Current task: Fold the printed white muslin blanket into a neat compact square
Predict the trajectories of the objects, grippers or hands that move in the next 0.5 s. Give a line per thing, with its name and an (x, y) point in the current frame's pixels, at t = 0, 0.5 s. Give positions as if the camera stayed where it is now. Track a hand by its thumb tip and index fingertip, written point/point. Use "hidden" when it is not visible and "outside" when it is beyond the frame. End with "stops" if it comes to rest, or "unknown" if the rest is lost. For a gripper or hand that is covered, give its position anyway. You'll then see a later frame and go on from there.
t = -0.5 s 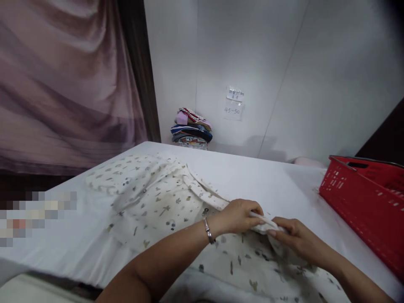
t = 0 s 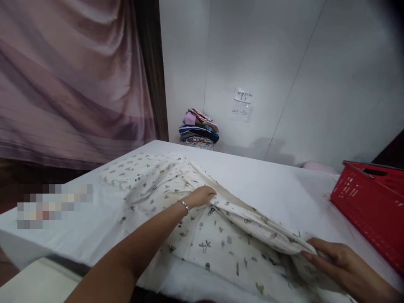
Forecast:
left hand: (214, 195)/(217, 198) (206, 185)/(208, 186)
right hand: (305, 259)/(311, 265) (302, 274)/(303, 276)

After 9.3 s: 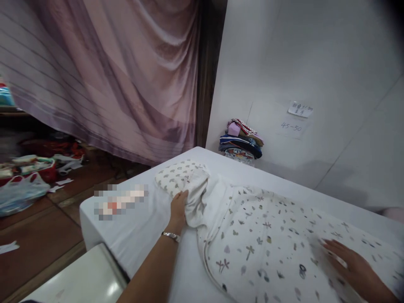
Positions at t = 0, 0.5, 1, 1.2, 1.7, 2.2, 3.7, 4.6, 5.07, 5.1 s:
printed white muslin blanket: (262, 240) (245, 238) (231, 231) (232, 230) (245, 224) (239, 223) (242, 241) (211, 227) (216, 230) (216, 230)
left hand: (189, 191)/(190, 193) (189, 191)/(190, 192) (188, 188)/(193, 187) (185, 188)/(184, 184) (186, 188)/(189, 191) (187, 189)/(188, 192) (224, 242)/(229, 239) (241, 272)/(238, 268) (242, 276)/(239, 269) (242, 277)/(239, 269)
right hand: (325, 256)/(318, 247) (233, 179)/(232, 178) unknown

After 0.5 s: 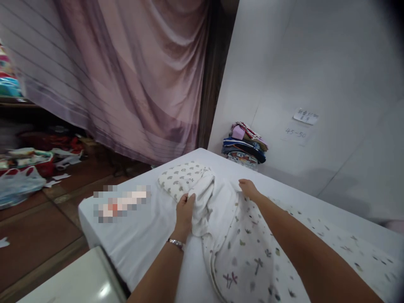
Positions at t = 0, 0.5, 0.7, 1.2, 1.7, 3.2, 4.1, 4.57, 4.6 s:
printed white muslin blanket: (252, 248) (239, 241) (239, 239) (257, 234) (251, 234) (253, 253) (218, 235) (224, 238) (223, 238)
left hand: (195, 195)/(195, 195) (194, 192)/(198, 191) (191, 192)/(190, 187) (193, 193)/(195, 195) (195, 194)/(195, 196) (235, 255)/(241, 251) (251, 288)/(248, 283) (253, 292)/(249, 283) (254, 293)/(249, 283)

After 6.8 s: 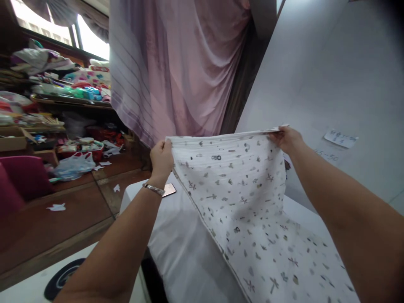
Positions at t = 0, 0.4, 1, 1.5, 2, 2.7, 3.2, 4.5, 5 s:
printed white muslin blanket: (256, 223) (231, 220) (255, 217) (278, 257) (274, 258) (272, 249) (275, 254) (290, 280) (301, 288)
left hand: (169, 141)/(173, 148) (169, 175)/(172, 177) (178, 179)/(178, 180) (173, 175)/(175, 180) (167, 172)/(168, 177) (173, 183)/(172, 175) (185, 212)/(190, 209) (217, 273)/(220, 272) outside
right hand: (278, 129)/(280, 128) (235, 143)/(234, 141) (219, 209)/(216, 200) outside/(232, 296) outside (208, 264)/(208, 265) (209, 257)/(208, 258) outside outside

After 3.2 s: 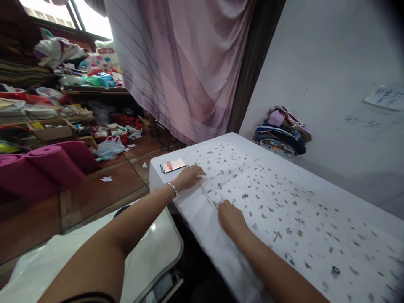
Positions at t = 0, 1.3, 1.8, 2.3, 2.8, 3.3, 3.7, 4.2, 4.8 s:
printed white muslin blanket: (281, 210) (293, 227) (303, 234) (315, 240) (306, 236) (311, 237) (312, 238) stops
left hand: (200, 177)/(204, 175) (229, 219)/(231, 219) (251, 243)/(247, 244) (258, 249)/(260, 248) (262, 255)/(264, 257) (266, 253)/(265, 258) (274, 277)/(275, 273) (275, 276)/(271, 278) (276, 272)/(276, 273)
right hand: (222, 210)/(221, 211) (273, 270)/(263, 264) outside/(301, 299) (319, 298)/(306, 290) outside/(303, 290) outside outside outside outside

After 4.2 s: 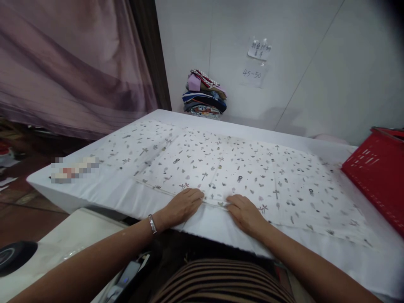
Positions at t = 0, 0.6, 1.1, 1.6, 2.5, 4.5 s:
printed white muslin blanket: (220, 168) (219, 167) (220, 167) (221, 167) (215, 165) (216, 160)
left hand: (201, 203)/(200, 207) (200, 201)/(202, 201) (199, 200)/(202, 201) (198, 201)/(201, 202) (201, 198)/(202, 197) (229, 207)/(237, 207)
right hand: (231, 210)/(228, 212) (241, 211)/(235, 208) (249, 211)/(240, 207) (247, 214)/(238, 210) (235, 207)/(230, 206) (379, 222)/(386, 222)

